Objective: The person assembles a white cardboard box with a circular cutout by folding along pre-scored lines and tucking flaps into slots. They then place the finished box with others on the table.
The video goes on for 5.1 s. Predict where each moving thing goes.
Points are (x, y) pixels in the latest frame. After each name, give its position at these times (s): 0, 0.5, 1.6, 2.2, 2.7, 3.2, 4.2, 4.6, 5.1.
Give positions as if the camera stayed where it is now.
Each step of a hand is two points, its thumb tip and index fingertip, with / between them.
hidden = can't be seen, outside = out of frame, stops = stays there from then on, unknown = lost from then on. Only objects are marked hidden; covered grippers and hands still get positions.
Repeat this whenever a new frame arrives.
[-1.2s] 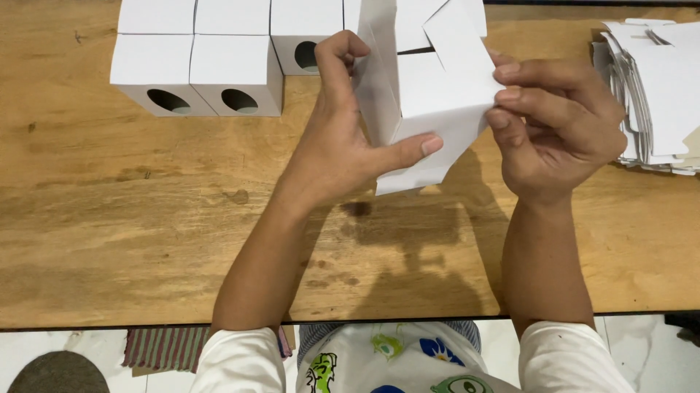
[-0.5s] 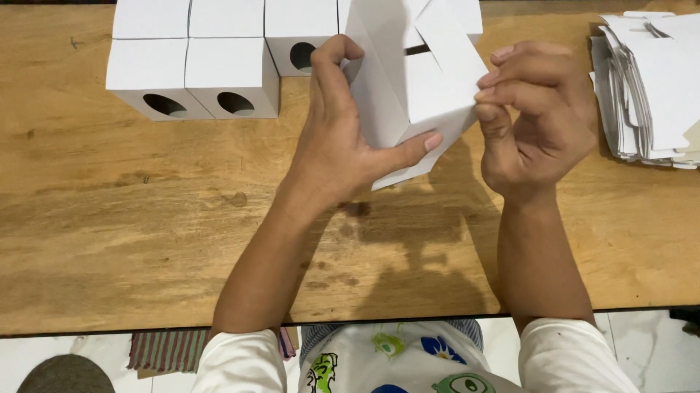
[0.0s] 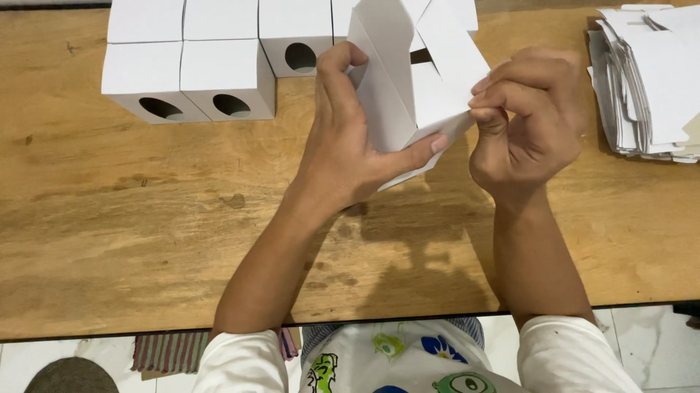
white cardboard box with circular cutout: (418, 93) (421, 93) (423, 95) (423, 114) (402, 182) (407, 198) (403, 150) (389, 157) (405, 151)
left hand: (442, 143)/(362, 60) (447, 143)/(367, 62) (444, 152)/(382, 69) (427, 163)/(372, 62) (353, 171)/(394, 91) (379, 229)/(378, 139) (324, 164)/(308, 136) (392, 203)/(355, 139) (402, 222)/(353, 123)
right hand: (486, 97)/(478, 100) (469, 102)/(462, 114) (438, 142)/(437, 131) (471, 160)/(461, 113) (469, 209)/(437, 145) (485, 239)/(447, 137) (437, 208)/(473, 193) (447, 212)/(468, 171) (415, 211)/(457, 140)

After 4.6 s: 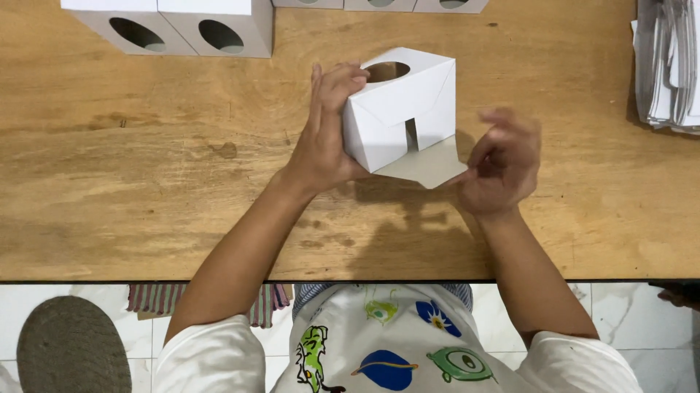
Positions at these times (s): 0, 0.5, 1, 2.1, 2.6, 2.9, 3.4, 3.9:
white cardboard box with circular cutout: (400, 109) (420, 103) (413, 104) (405, 101) (412, 100) (400, 108) (424, 179) (407, 180)
left hand: (399, 162)/(363, 84) (409, 184)/(363, 64) (411, 152)/(384, 98) (403, 147)/(366, 84) (416, 169)/(368, 75) (403, 164)/(337, 53) (386, 169)/(394, 132) (353, 118)/(386, 131)
right hand: (462, 176)/(491, 131) (424, 173)/(481, 93) (425, 144)/(467, 111) (430, 147)/(461, 106) (436, 133)/(471, 111) (442, 150)/(454, 127) (491, 155)/(477, 136) (479, 146)/(448, 134)

